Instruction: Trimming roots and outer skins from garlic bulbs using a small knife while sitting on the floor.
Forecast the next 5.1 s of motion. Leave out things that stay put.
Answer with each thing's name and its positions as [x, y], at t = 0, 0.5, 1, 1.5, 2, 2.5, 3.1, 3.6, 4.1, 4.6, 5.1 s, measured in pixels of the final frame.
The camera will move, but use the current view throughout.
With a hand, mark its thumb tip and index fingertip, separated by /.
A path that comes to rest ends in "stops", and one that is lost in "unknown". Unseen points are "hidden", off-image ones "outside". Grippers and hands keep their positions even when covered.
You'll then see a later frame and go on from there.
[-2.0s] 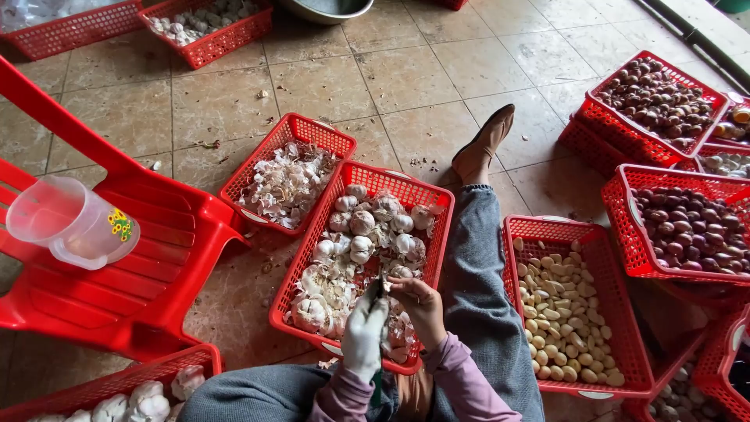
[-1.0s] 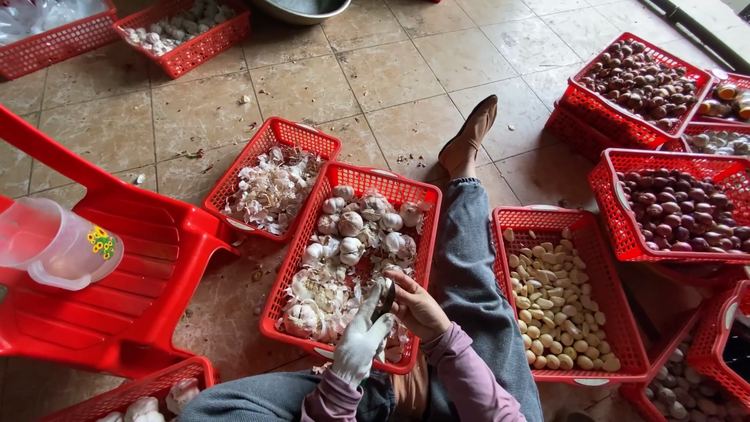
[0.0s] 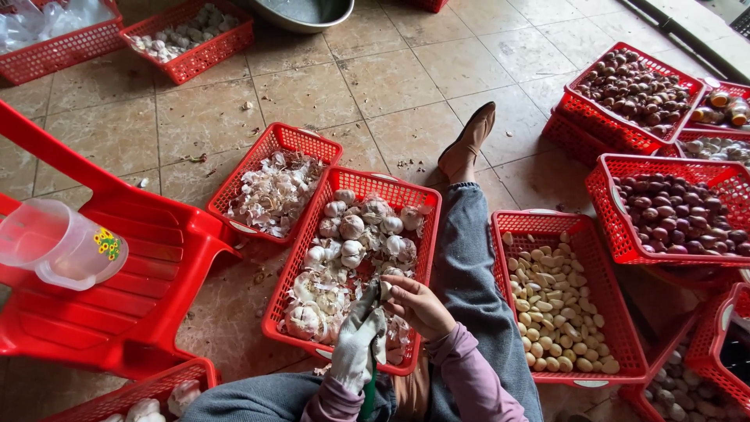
small green-handled knife: [374, 334] [371, 334] [364, 334] [388, 315] [361, 327] [379, 309] [368, 333] [369, 334] [360, 342] [338, 330] [354, 336]
garlic clove: [386, 288] [387, 291] [390, 288] [393, 287] [390, 290] [389, 286] [385, 287] [381, 295] [502, 249] hidden hidden
left hand: [375, 311]/[377, 286] [375, 313]/[379, 291] [365, 310]/[359, 284] [395, 323]/[386, 286] [362, 303]/[352, 277] [386, 313]/[381, 283] [368, 307]/[359, 281] [373, 309]/[367, 280] [363, 306]/[357, 278] [331, 297]/[319, 270] [361, 308]/[343, 270]
right hand: [396, 290]/[383, 277] [394, 293]/[385, 279] [398, 291]/[385, 277] [402, 288]/[394, 278] [400, 290]/[390, 285] [399, 288]/[398, 286] [397, 290]/[389, 281] [384, 306]/[387, 271] [470, 264]/[467, 241] [391, 276]/[384, 264] [383, 274]/[373, 258]

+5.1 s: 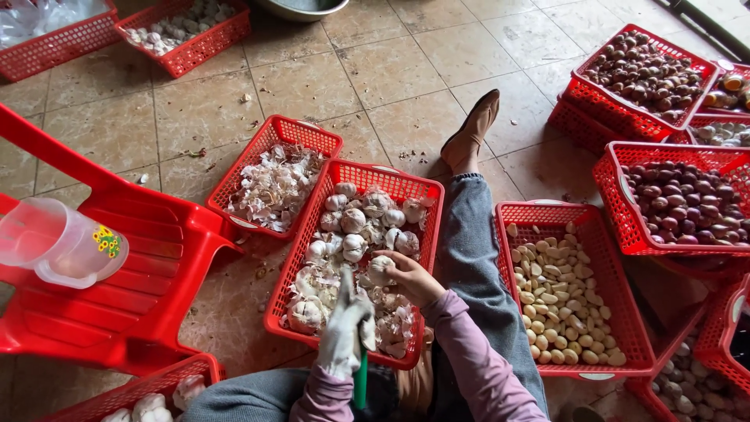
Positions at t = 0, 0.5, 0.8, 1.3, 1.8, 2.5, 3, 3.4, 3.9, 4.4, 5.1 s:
small green-handled knife: [357, 332] [377, 335] [374, 331] [388, 342] [396, 341] [399, 335] [376, 329] [383, 316] [384, 334] [373, 335] [367, 336]
garlic bulb: [381, 270] [393, 277] [394, 282] [405, 286] [405, 285] [407, 287] [392, 281] [396, 282] [391, 290] [401, 298] [419, 317]
left hand: [364, 303]/[345, 265] [383, 309]/[374, 273] [375, 303]/[373, 276] [402, 320]/[382, 281] [407, 324]/[398, 289] [405, 316]/[394, 283] [373, 300]/[377, 291] [388, 305]/[379, 277] [382, 303]/[384, 284] [368, 289]/[378, 300] [354, 299]/[366, 297]
right hand: [386, 269]/[375, 252] [404, 274]/[394, 251] [404, 270]/[385, 261] [416, 261]/[390, 274] [416, 262]/[393, 274] [429, 262]/[404, 272] [385, 288]/[385, 272] [394, 289]/[399, 272] [392, 298]/[392, 282] [403, 285]/[392, 273] [402, 305]/[387, 278]

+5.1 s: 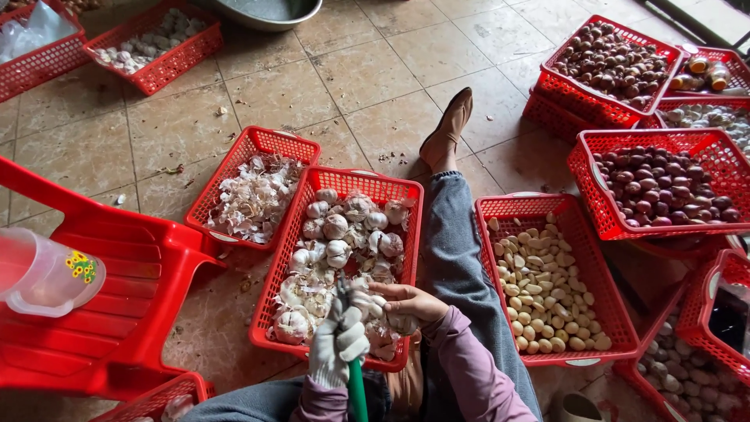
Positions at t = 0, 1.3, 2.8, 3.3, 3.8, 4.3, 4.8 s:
small green-handled knife: [350, 342] [378, 311] [373, 333] [370, 331] [372, 329] [377, 330] [378, 332]
left hand: [335, 306]/[347, 303] [385, 321]/[371, 282] [374, 313]/[378, 289] [371, 313]/[376, 285] [370, 315]/[377, 303] [381, 316]/[393, 313] [376, 315]/[383, 319]
right hand: [384, 308]/[368, 282] [391, 289]/[378, 282] [388, 296]/[376, 287] [393, 293]/[376, 269] [386, 288]/[379, 270] [395, 295]/[393, 282] [388, 298]/[387, 289]

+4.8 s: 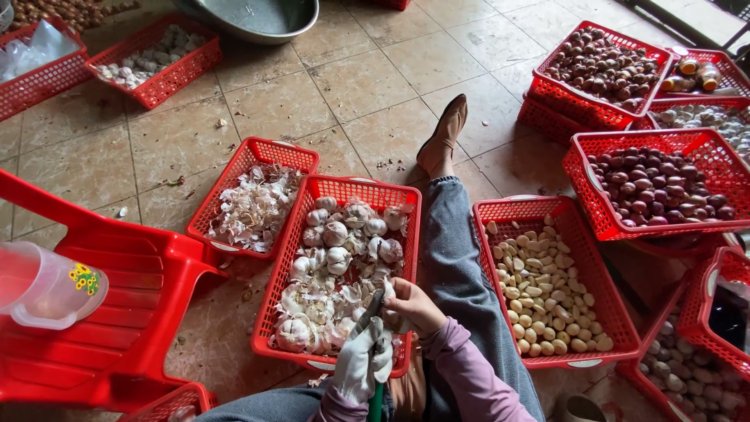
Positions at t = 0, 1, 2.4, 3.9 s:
left hand: [374, 321]/[381, 324] [377, 323]/[392, 321] [373, 327]/[383, 300] [369, 322]/[380, 315]
right hand: [385, 303]/[385, 294] [400, 287]/[390, 276] [400, 299]/[381, 282] [393, 299]/[380, 291]

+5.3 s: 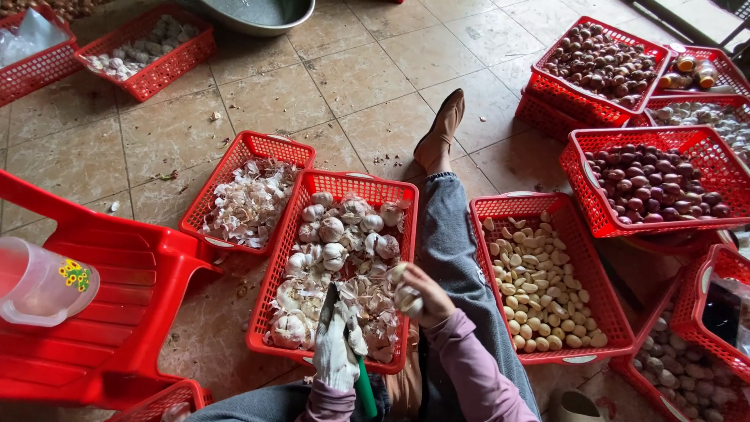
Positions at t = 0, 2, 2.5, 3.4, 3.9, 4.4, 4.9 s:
small green-handled knife: [345, 340] hidden hidden [397, 316] [382, 324] [372, 333] [395, 346]
garlic bulb: [408, 300] [482, 257] [482, 256] [433, 335] [422, 319] [464, 298] [426, 288]
garlic clove: [396, 272] hidden hidden hidden [402, 296] [474, 255] hidden
right hand: [402, 272]/[396, 263] [483, 256]/[488, 260] [469, 251]/[475, 249] [402, 309]/[399, 305] [404, 300]/[400, 297] [480, 262]/[463, 250] [438, 272]/[417, 271]

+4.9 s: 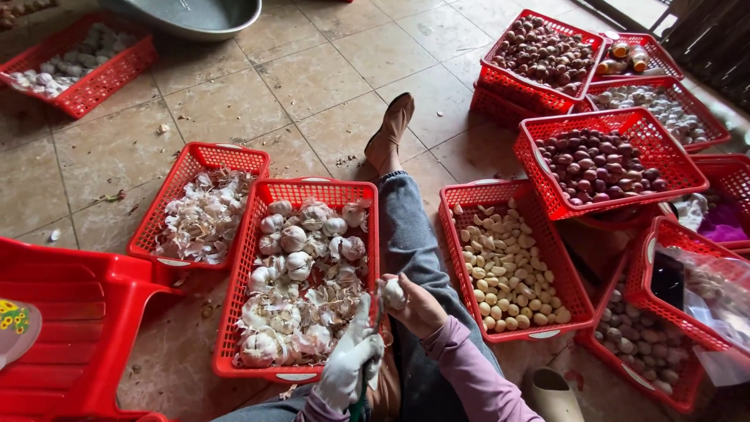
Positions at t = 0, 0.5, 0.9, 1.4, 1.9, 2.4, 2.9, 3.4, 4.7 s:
small green-handled knife: [366, 358] [372, 359] [366, 361] [354, 357] [345, 347] [362, 332] [359, 344] stops
garlic bulb: [394, 294] [379, 307] [369, 311] [383, 319] [387, 331] [390, 332] [383, 338] [387, 326] [390, 331]
left hand: [377, 338]/[369, 294] [381, 342]/[377, 306] [353, 327]/[357, 323] [353, 329]/[352, 302] [343, 322]/[332, 296] [365, 332]/[359, 300] [358, 329]/[364, 304] [363, 336]/[355, 297] [362, 335]/[362, 303]
right hand: [404, 277]/[384, 277] [390, 280]/[368, 301] [391, 288]/[368, 307] [376, 296]/[366, 297] [377, 305]/[369, 308] [376, 308]/[372, 313] [370, 319]/[361, 314] [379, 305]/[359, 290] [378, 306]/[360, 299]

